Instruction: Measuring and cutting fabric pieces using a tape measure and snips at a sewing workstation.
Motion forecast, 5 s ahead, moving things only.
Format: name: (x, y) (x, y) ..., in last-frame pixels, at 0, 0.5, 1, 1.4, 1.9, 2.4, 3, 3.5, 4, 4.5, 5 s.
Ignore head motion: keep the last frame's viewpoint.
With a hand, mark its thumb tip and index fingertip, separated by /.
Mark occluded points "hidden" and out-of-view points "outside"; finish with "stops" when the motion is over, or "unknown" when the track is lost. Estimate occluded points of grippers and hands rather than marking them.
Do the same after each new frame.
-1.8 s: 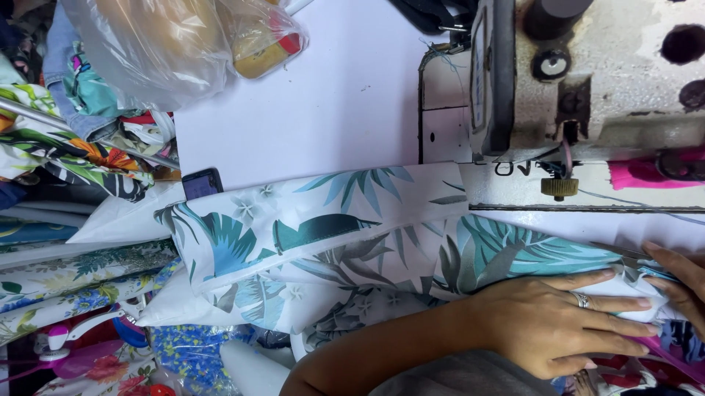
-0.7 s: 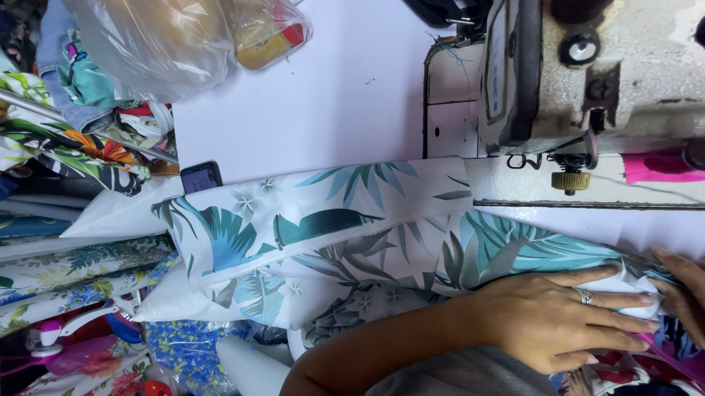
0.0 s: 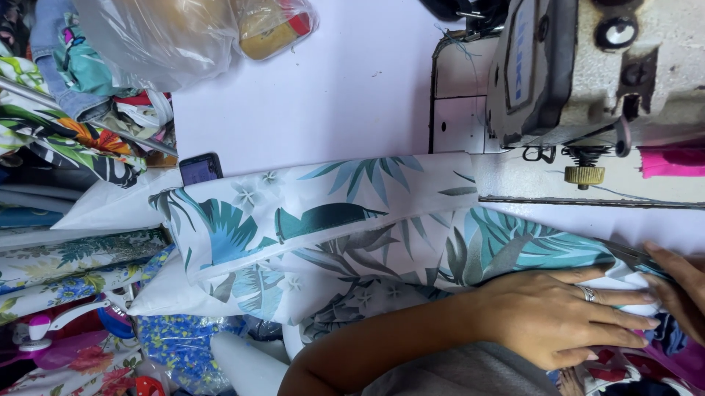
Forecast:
white fabric with teal leaf print: (403, 241) (408, 239) (412, 238) (413, 239) (416, 238) (415, 238) (421, 239) stops
right hand: (653, 281)/(650, 239) (651, 273)/(641, 234) (660, 274)/(644, 235) (650, 272)/(639, 233) (644, 263)/(632, 231) (622, 266)/(619, 226) (612, 252)/(610, 216) (610, 251)/(606, 213) (618, 257)/(613, 219) (621, 271)/(609, 224) (614, 259)/(606, 217)

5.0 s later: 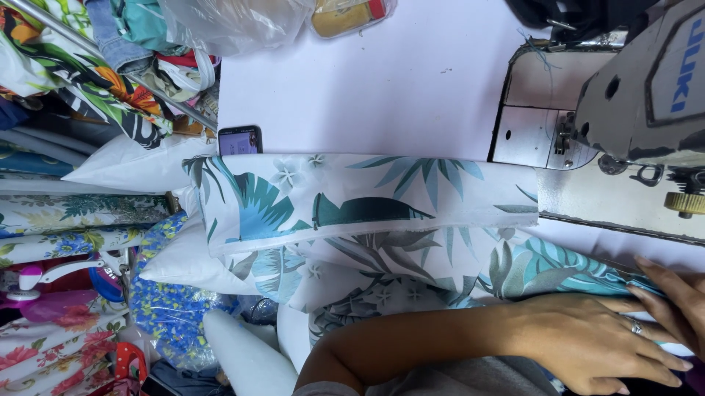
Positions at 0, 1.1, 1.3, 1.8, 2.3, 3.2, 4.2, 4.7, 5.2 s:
white fabric with teal leaf print: (447, 245) (449, 247) (451, 244) (456, 241) (466, 240) (471, 240) (454, 250) (428, 249) (426, 251)
left hand: (626, 390)/(681, 379) (633, 393)/(683, 384) outside/(691, 387) outside/(681, 390) (635, 375)/(651, 375) (631, 357)/(647, 365) (607, 272)/(613, 251) (564, 260)/(571, 216) (572, 271)/(573, 212)
right hand: (643, 295)/(640, 252) (649, 294)/(644, 255) (646, 289)/(648, 249) (642, 294)/(634, 248) (635, 270)/(639, 233) (632, 274)/(635, 235) (605, 270)/(620, 236) (597, 284)/(615, 234) (598, 290)/(610, 244)

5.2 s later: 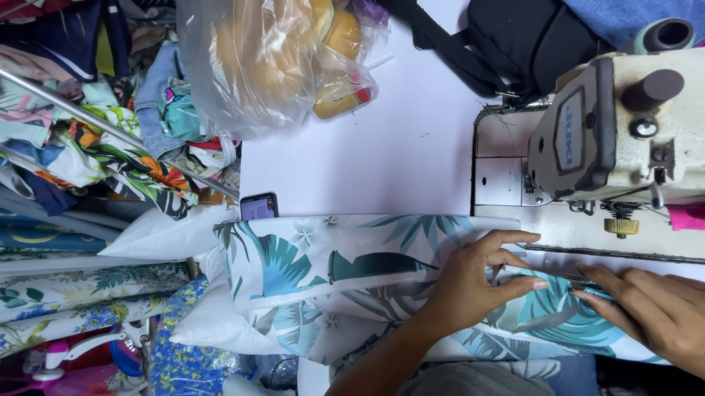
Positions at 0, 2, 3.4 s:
white fabric with teal leaf print: (424, 286) (437, 291) (427, 293)
left hand: (544, 287)/(539, 237) (529, 299)/(528, 246) (528, 297)/(524, 242)
right hand: (585, 308)/(584, 263) (593, 291)/(595, 252) (588, 323)/(574, 268)

